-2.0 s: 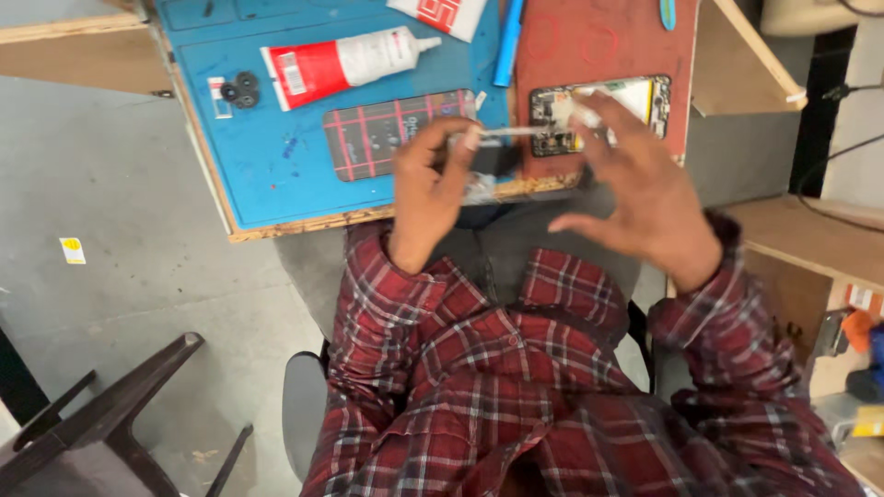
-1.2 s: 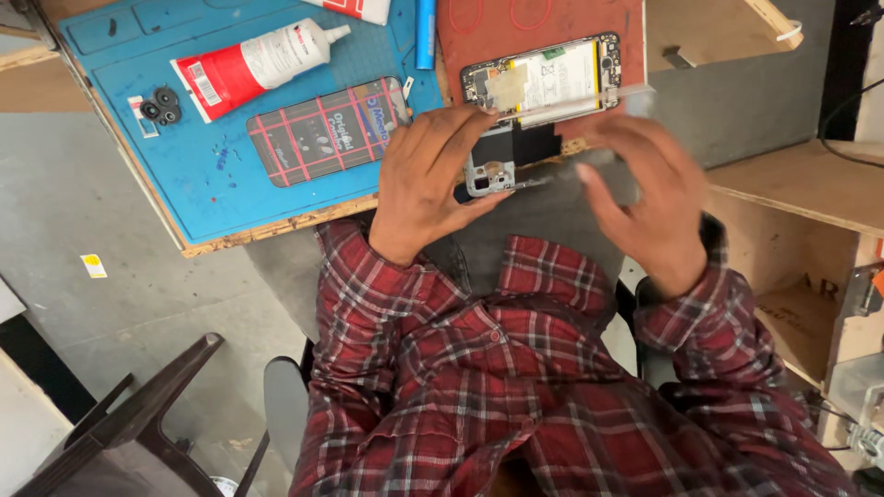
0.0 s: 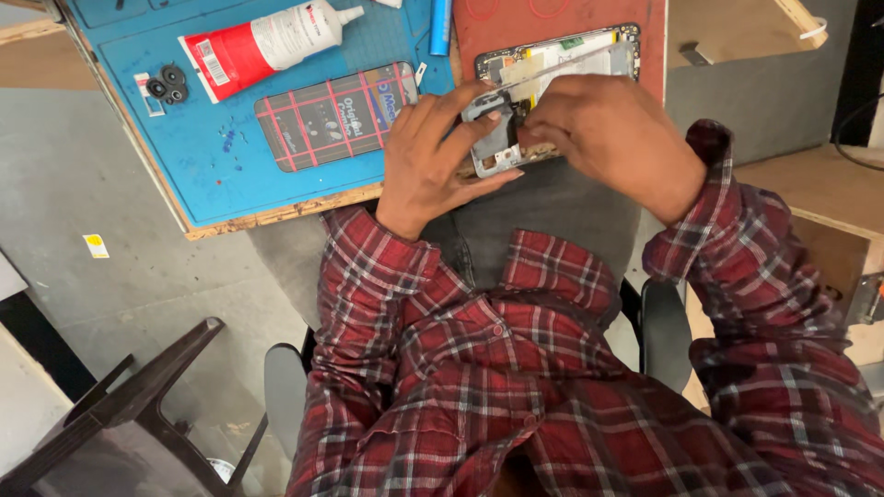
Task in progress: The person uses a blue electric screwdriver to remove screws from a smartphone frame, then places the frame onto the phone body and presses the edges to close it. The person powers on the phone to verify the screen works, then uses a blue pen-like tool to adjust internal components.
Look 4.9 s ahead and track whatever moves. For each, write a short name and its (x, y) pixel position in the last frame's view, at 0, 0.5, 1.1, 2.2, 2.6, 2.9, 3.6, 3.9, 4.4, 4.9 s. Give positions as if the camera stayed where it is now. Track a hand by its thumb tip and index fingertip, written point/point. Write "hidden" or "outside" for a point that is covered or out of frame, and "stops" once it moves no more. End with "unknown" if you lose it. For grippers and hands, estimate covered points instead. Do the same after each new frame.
silver smartphone mid-frame: (547, 110) (541, 75) (533, 73) (494, 65) (484, 59) (478, 65) (476, 77) (478, 82) (485, 86) (488, 80)
smartphone body with screen and exposed battery: (558, 66) (558, 66) (558, 66) (558, 66) (558, 66) (558, 66) (558, 66) (558, 66) (558, 66) (499, 85)
left hand: (513, 169)/(489, 116) (504, 141)/(482, 86) (495, 140)/(473, 81) (462, 130)/(436, 72) (457, 129)/(427, 69) (450, 132)/(421, 71) (448, 142)/(420, 82) (451, 143)/(421, 87) (464, 143)/(390, 23) (449, 144)/(425, 55)
right hand: (541, 135)/(537, 128) (543, 102)/(528, 88) (514, 118)/(514, 86) (504, 100)/(486, 82) (503, 95)/(496, 85) (494, 103)/(493, 94) (474, 111)/(476, 92) (477, 123)/(465, 95) (543, 120)/(551, 28) (547, 122)/(550, 19)

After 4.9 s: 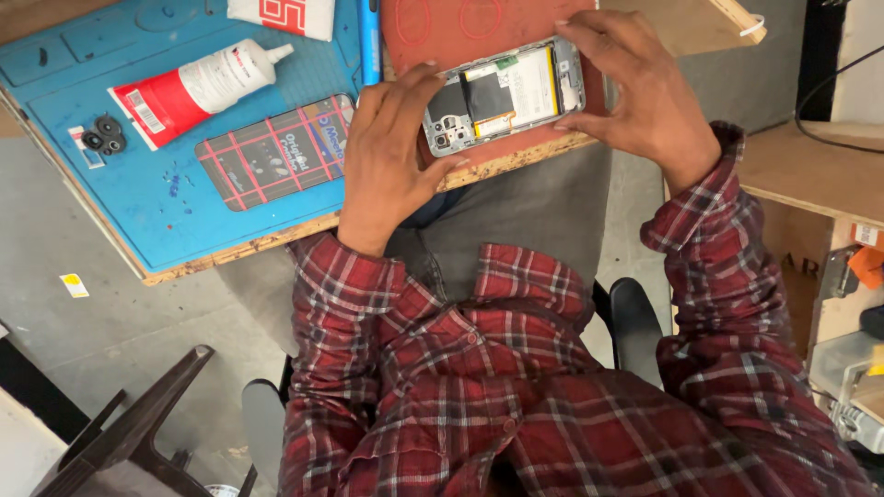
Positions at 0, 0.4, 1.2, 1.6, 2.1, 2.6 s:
silver smartphone mid-frame: (501, 97) (498, 97) (514, 104) (539, 95) (537, 99) (551, 109)
smartphone body with screen and exposed battery: (503, 95) (501, 96) (506, 94) (522, 88) (521, 94) (534, 99)
left hand: (465, 164)/(437, 78) (456, 157)/(428, 77) (477, 167)/(479, 119) (468, 129)/(486, 105) (477, 145)/(498, 124) (529, 155)/(528, 145)
right hand: (562, 133)/(563, 31) (554, 135)/(570, 36) (571, 129)/(569, 71) (600, 110)/(595, 77) (590, 130)/(594, 115) (590, 138)/(598, 133)

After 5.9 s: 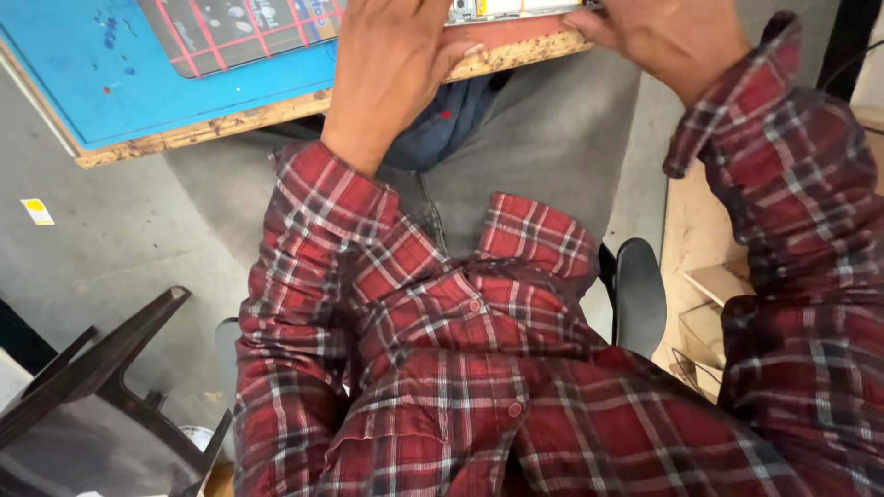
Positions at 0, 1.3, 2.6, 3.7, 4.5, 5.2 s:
silver smartphone mid-frame: (518, 7) outside outside outside outside outside
smartphone body with screen and exposed battery: (518, 6) outside outside outside outside outside
left hand: (470, 56)/(449, 9) outside outside outside outside outside
right hand: (589, 30)/(613, 5) outside outside outside outside outside

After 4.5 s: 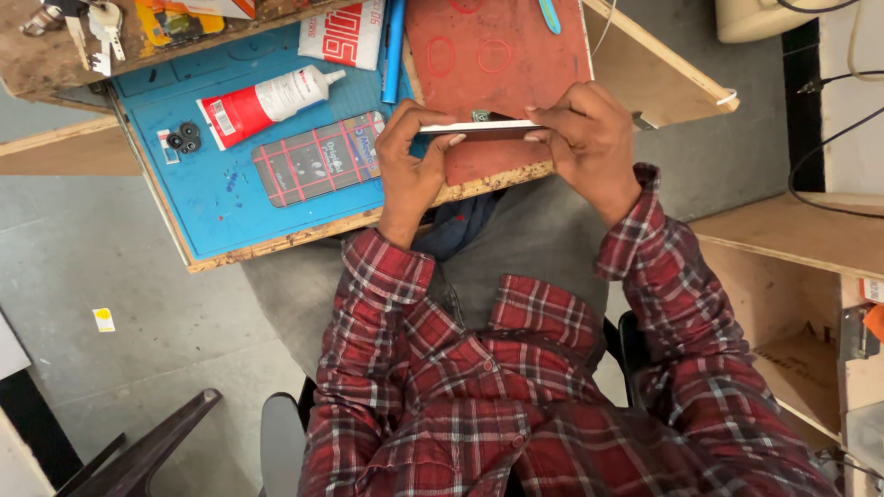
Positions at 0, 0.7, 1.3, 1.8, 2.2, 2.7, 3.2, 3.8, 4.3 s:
silver smartphone mid-frame: (483, 124) (507, 148) (493, 131) (483, 142) (508, 121) (516, 129) (518, 145) (509, 195) (497, 254)
smartphone body with screen and exposed battery: (483, 131) (509, 152) (495, 142) (483, 148) (508, 128) (516, 129) (518, 145) (509, 195) (495, 256)
left hand: (457, 133)/(448, 120) (518, 151)/(527, 118) (491, 140)/(486, 127) (444, 143)/(438, 124) (448, 143)/(462, 132) (476, 181)/(477, 125) (480, 191)/(480, 139) (494, 226)/(481, 167) (495, 240)/(484, 223)
right hand: (536, 132)/(532, 110) (549, 148)/(549, 129) (528, 167)/(555, 114) (522, 173)/(532, 140) (565, 131)/(552, 120) (548, 158)/(553, 107) (538, 174)/(555, 99) (532, 220)/(529, 153) (533, 261)/(484, 259)

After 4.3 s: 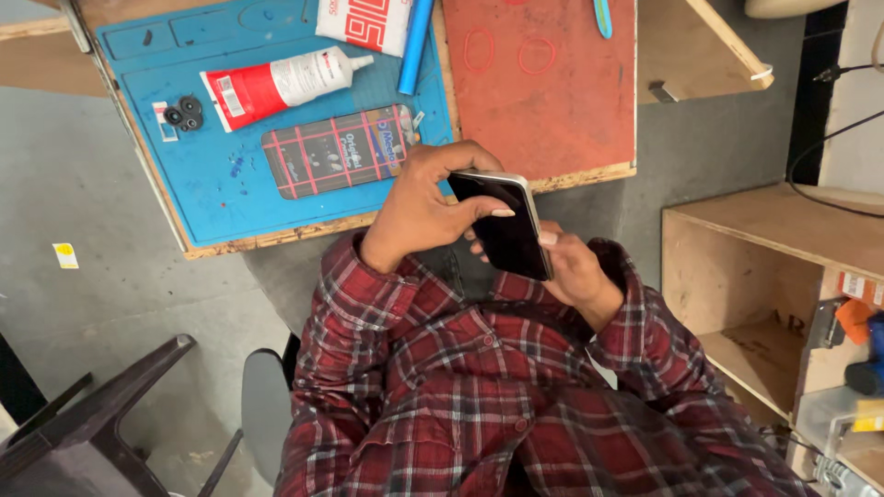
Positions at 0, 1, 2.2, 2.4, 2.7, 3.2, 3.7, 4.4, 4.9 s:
silver smartphone mid-frame: (506, 224) (499, 222) (485, 216) (487, 216) (486, 214) (488, 214) (485, 211) (479, 207) (496, 191)
smartphone body with screen and exposed battery: (503, 225) (497, 223) (483, 217) (484, 218) (483, 215) (486, 215) (484, 213) (478, 208) (496, 193)
left hand: (508, 208)/(497, 188) (500, 206)/(499, 182) (491, 196)/(488, 178) (487, 197)/(487, 181) (487, 196)/(487, 177) (488, 196)/(488, 174) (491, 206)/(494, 162) (459, 171)/(493, 152) (452, 160)/(465, 89)
right hand: (542, 234)/(487, 227) (539, 224)/(483, 220) (530, 221)/(477, 221) (529, 221)/(483, 219) (531, 221)/(482, 217) (535, 224)/(500, 233) (532, 219)/(494, 223) (528, 213)/(471, 211) (547, 194)/(472, 188)

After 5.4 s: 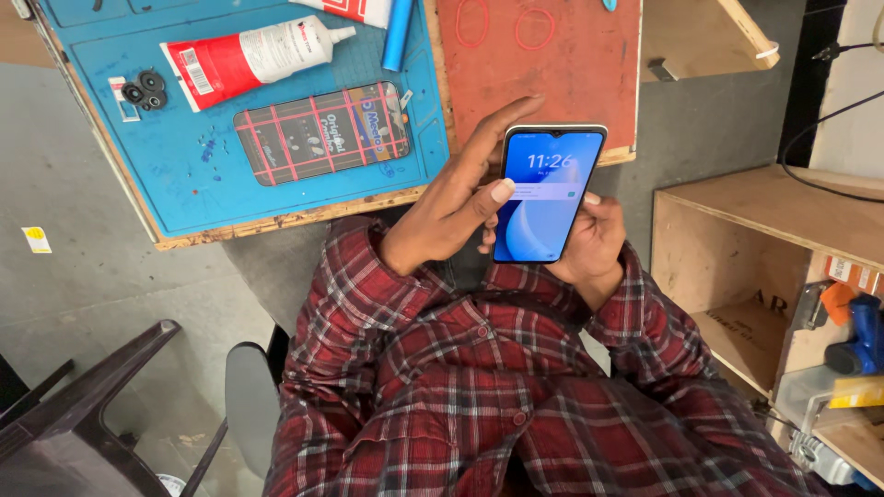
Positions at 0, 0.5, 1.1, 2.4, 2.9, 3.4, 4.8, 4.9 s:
silver smartphone mid-frame: (547, 192) (546, 193) (545, 191) (544, 188) (538, 199) (535, 200) (528, 192) (526, 191)
smartphone body with screen and exposed battery: (547, 193) (546, 194) (545, 192) (544, 189) (538, 201) (535, 202) (528, 193) (526, 192)
left hand: (510, 184)/(524, 101) (502, 174)/(529, 101) (499, 169)/(525, 102) (510, 185)/(529, 100) (492, 181)/(546, 119) (485, 177)/(549, 125) (478, 171)/(549, 110) (479, 171)/(551, 110)
right hand: (594, 191)/(510, 177) (593, 189)/(506, 176) (590, 189)/(506, 169) (590, 186)/(510, 183) (586, 194)/(500, 193) (587, 193)/(494, 191) (539, 209)/(505, 192) (542, 211)/(508, 189)

